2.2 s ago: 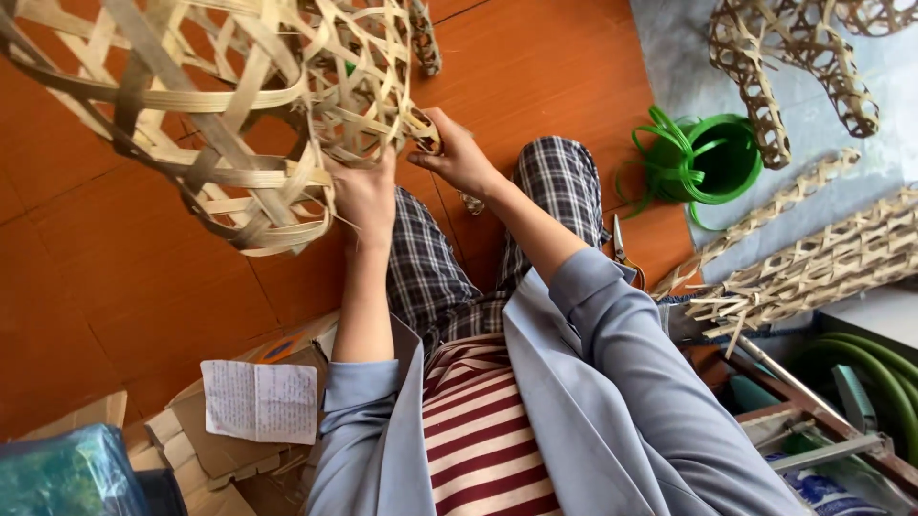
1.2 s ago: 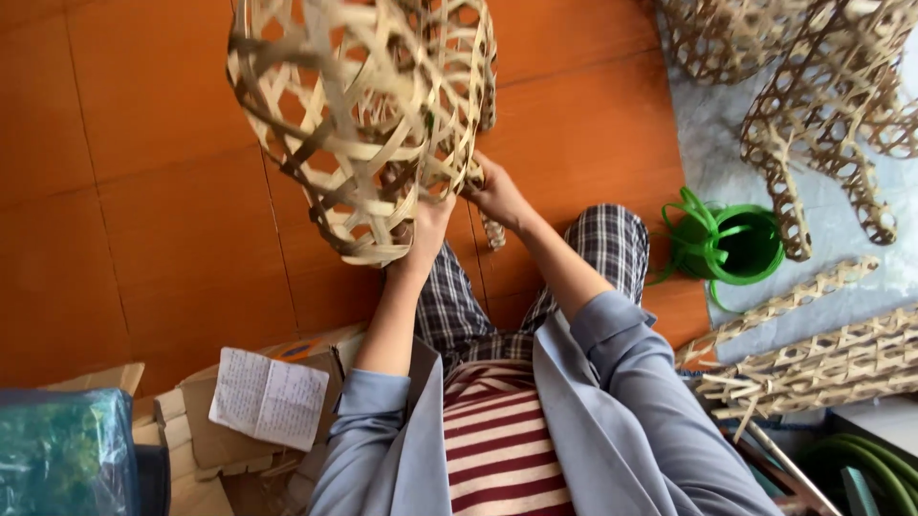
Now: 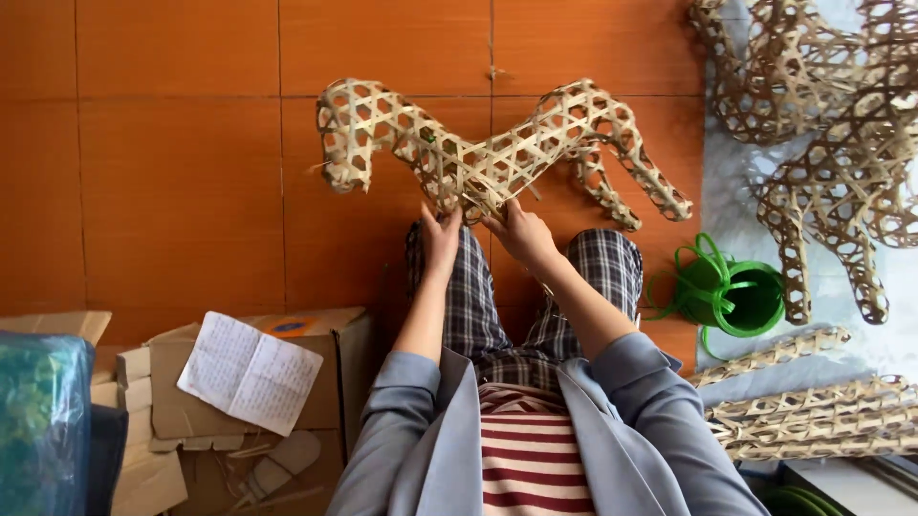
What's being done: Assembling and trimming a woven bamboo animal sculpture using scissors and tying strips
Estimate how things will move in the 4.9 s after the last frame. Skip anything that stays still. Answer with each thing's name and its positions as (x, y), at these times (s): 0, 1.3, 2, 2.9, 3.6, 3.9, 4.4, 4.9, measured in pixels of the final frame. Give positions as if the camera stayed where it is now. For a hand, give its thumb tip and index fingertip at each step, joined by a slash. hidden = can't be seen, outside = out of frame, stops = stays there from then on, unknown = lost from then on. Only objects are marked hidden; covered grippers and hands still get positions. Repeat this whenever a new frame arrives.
woven bamboo horse sculpture: (495, 161) (522, 173) (541, 175) stops
gold-handled scissors: (631, 357) (631, 357) (631, 357) (631, 357) (632, 345) (634, 363) (723, 327) (746, 296)
green plastic tying strip: hidden hidden (736, 299) (778, 283) (583, 241) (590, 242) (591, 248) (576, 239)
left hand: (452, 202)/(433, 205) (512, 211)/(486, 228) (486, 225)/(471, 229) (616, 294)/(629, 269) (580, 232)/(578, 226) (582, 233)/(578, 230) (589, 243)/(582, 240) (578, 241)/(572, 237)
right hand: (480, 219)/(504, 215) (622, 278)/(623, 271) (714, 321)/(734, 313) (748, 310)/(741, 319) (626, 372)/(644, 354) (613, 372)/(631, 359) (733, 314)/(680, 324) (717, 303)/(742, 299)

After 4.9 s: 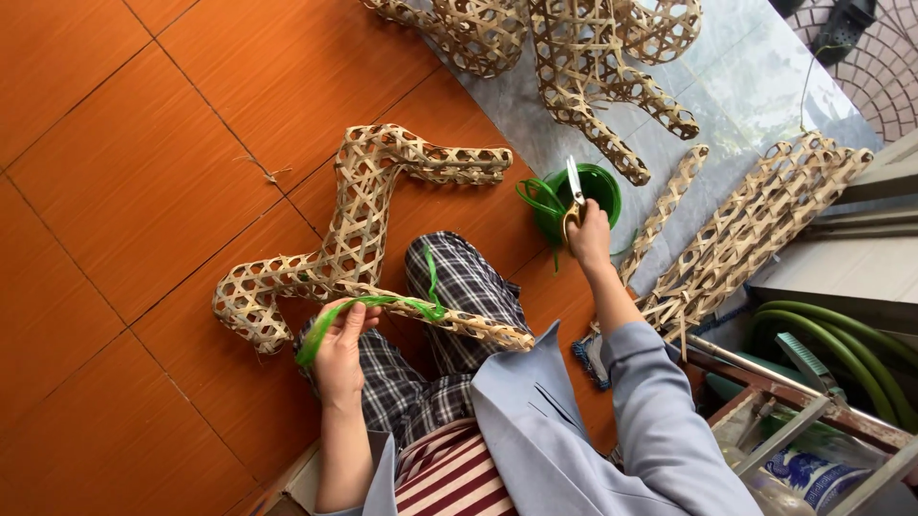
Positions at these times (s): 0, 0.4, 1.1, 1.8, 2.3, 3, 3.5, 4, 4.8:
green plastic tying strip: (359, 301) (378, 318) (373, 355) (379, 336) (380, 289) (343, 314) (388, 299) (430, 306) (391, 327)
left hand: (359, 303)/(357, 301) (394, 311)/(389, 317) (363, 338)/(366, 343) (357, 308)/(354, 312) (318, 349)/(338, 350) (377, 331)/(391, 348) (369, 346)/(385, 352) (258, 380)/(276, 402) (391, 340)/(388, 325)
right hand: (568, 222)/(584, 204) (425, 301)/(417, 291) (381, 332)/(371, 327) (364, 302)/(365, 303) (461, 196)/(454, 184) (372, 293)/(362, 301) (412, 236)/(411, 260) (528, 175)/(545, 194) (400, 333)/(407, 329)

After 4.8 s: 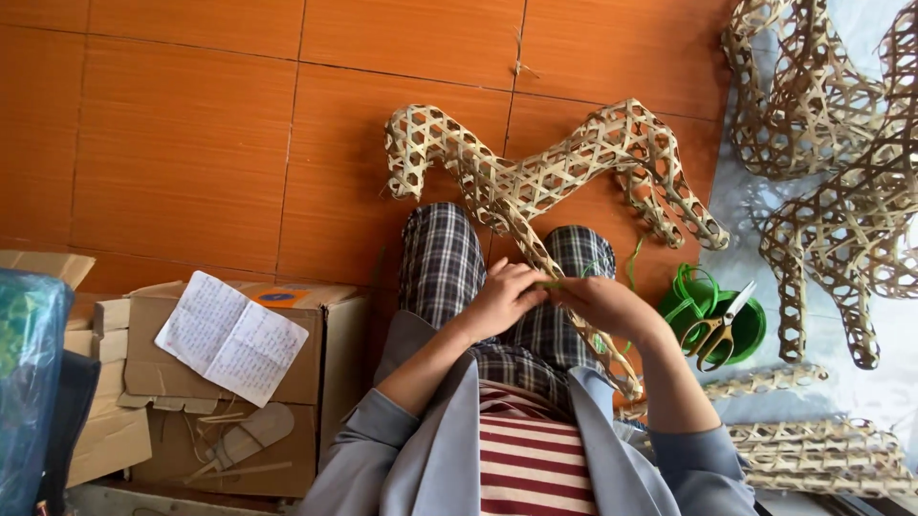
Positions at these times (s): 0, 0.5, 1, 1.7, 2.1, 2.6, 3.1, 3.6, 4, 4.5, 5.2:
woven bamboo horse sculpture: (534, 183) (534, 183) (538, 177) (541, 176) (548, 155) (549, 111) (505, 107) (420, 137) (419, 170) (471, 188) (574, 205)
green plastic tying strip: (554, 285) (543, 266) (595, 229) (599, 203) (584, 214) hidden hidden hidden (411, 332) (465, 324) (572, 309)
left hand: (550, 296)/(554, 282) (533, 269)/(526, 286) (504, 245)/(505, 233) (499, 228)/(502, 232) (496, 204)/(499, 207) (504, 190)/(511, 211) (466, 211)/(471, 225) (400, 237)/(405, 256) (399, 247)/(405, 269) (453, 284)/(458, 303) (567, 346)/(557, 356)
right hand: (559, 297)/(557, 296) (523, 276)/(518, 257) (534, 225)/(539, 223) (509, 220)/(503, 220) (513, 206)/(507, 207) (517, 202)/(517, 211) (489, 193)/(487, 186) (440, 211)/(451, 225) (436, 231)/(451, 246) (486, 272)/(499, 285) (574, 300)/(580, 314)

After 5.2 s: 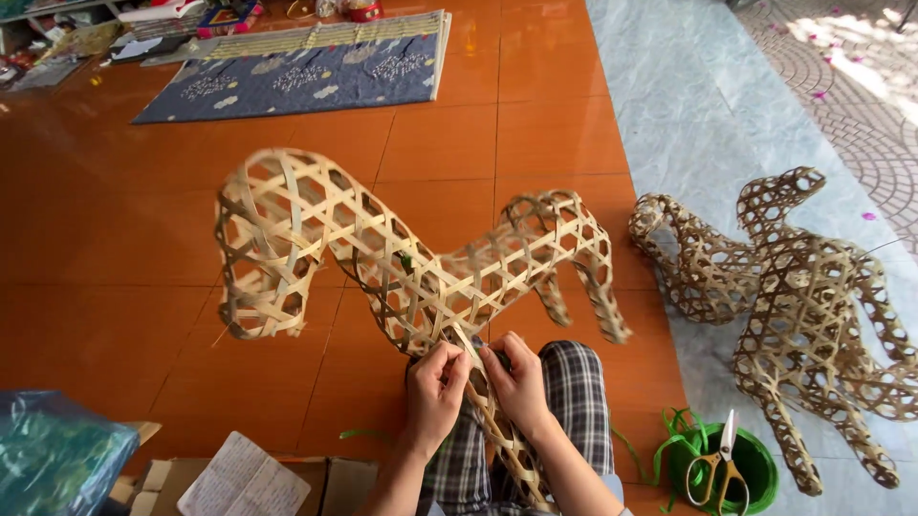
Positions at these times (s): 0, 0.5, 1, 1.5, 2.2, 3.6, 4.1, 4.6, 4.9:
woven bamboo horse sculpture: (466, 284) (453, 299) (466, 326) (469, 324) (493, 323) (517, 341) (520, 331) (503, 333) (497, 335)
green plastic tying strip: (473, 344) (456, 332) (459, 348) (456, 367) (478, 365) (494, 385) (525, 358) (475, 370) (470, 371)
left hand: (463, 354)/(463, 370) (456, 331)/(456, 348) (464, 362)/(463, 355) (458, 366)/(460, 361) (469, 358)/(472, 352) (483, 377)/(500, 356) (493, 367)/(496, 367) (481, 358)/(482, 353) (476, 372)/(463, 347)
right hand: (482, 347)/(491, 361) (469, 338)/(477, 345) (460, 361)/(463, 363) (454, 357)/(449, 352) (477, 348)/(471, 341) (492, 370)/(495, 365) (502, 326)/(486, 334) (478, 360)/(484, 363) (474, 367)/(476, 369)

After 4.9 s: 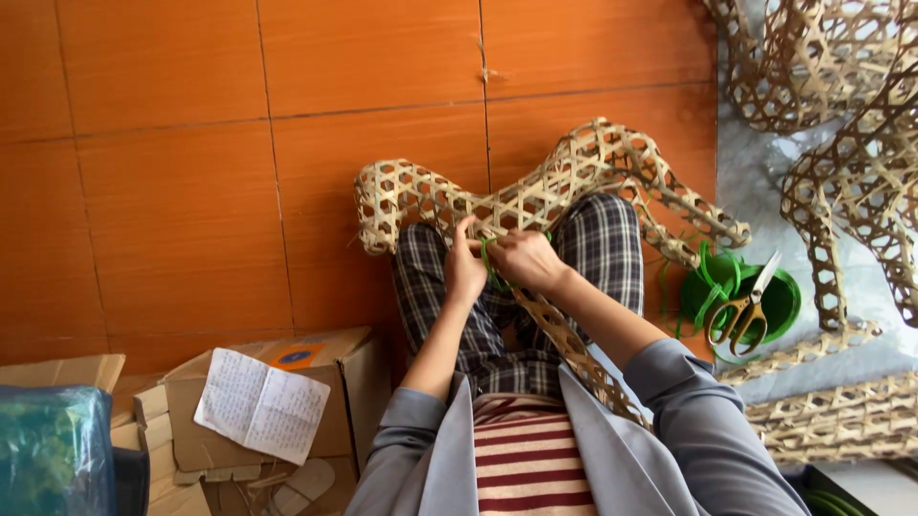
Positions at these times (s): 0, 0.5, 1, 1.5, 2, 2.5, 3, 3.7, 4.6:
woven bamboo horse sculpture: (519, 204) (533, 200) (540, 202) (528, 195) (532, 199) (528, 198) (512, 196) (556, 206) (509, 186)
gold-handled scissors: (750, 302) (750, 302) (750, 302) (750, 302) (747, 287) (586, 271) (527, 256) (759, 290) (752, 305)
green plastic tying strip: (488, 255) (503, 232) (484, 228) (550, 224) (509, 187) (498, 181) (492, 205) (545, 196) (605, 280)
left hand: (495, 254)/(474, 221) (482, 250)/(483, 251) (488, 257)/(485, 258) (488, 247)/(487, 236) (492, 250)/(491, 237) (501, 224)/(500, 222) (517, 232)/(517, 241) (560, 262)/(562, 272) (441, 195)/(442, 213)
right hand: (494, 251)/(497, 253) (491, 248)/(492, 252) (500, 229)/(493, 221) (659, 257)/(664, 244) (722, 313)/(765, 293) (587, 294)/(599, 272) (509, 272)/(516, 252) (729, 288)/(747, 281) (686, 266)/(680, 258)

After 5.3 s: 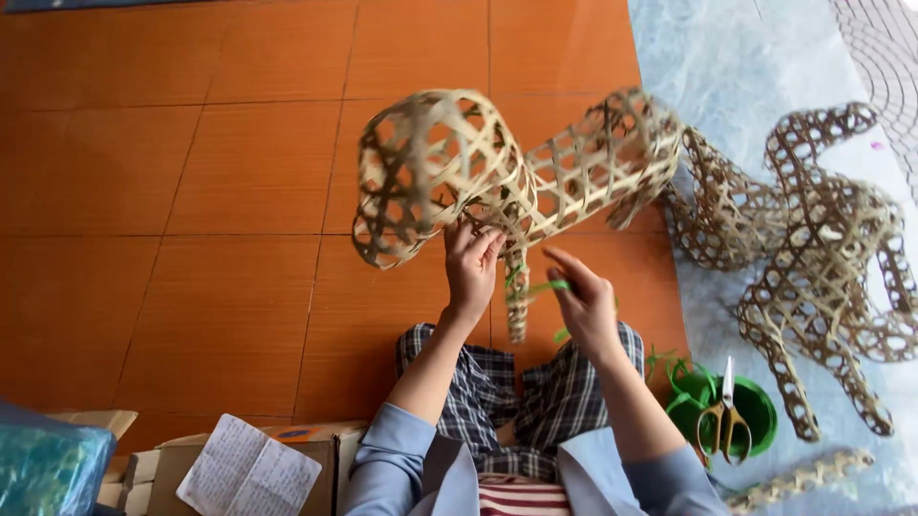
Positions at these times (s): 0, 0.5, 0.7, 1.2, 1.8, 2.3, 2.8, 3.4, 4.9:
woven bamboo horse sculpture: (524, 193) (564, 228) (566, 230) (573, 236) (562, 238) (556, 232) (560, 230) (561, 232) (575, 236)
green plastic tying strip: (555, 291) (553, 271) (553, 269) (567, 283) (558, 302) (564, 263) (563, 253) (535, 273) (557, 254)
left hand: (504, 234)/(499, 233) (529, 262)/(525, 264) (525, 266)/(520, 265) (545, 252)/(545, 242) (537, 249)/(544, 243) (534, 245)/(538, 235) (540, 251)/(542, 236) (523, 244)/(529, 235) (547, 261)/(547, 268)
right hand: (546, 271)/(542, 252) (551, 269)/(553, 245) (550, 266)/(547, 260) (559, 281)/(557, 275) (556, 316)/(566, 280) (589, 269)/(587, 268) (574, 263)/(572, 271) (548, 249)/(538, 238) (555, 259)/(549, 275)

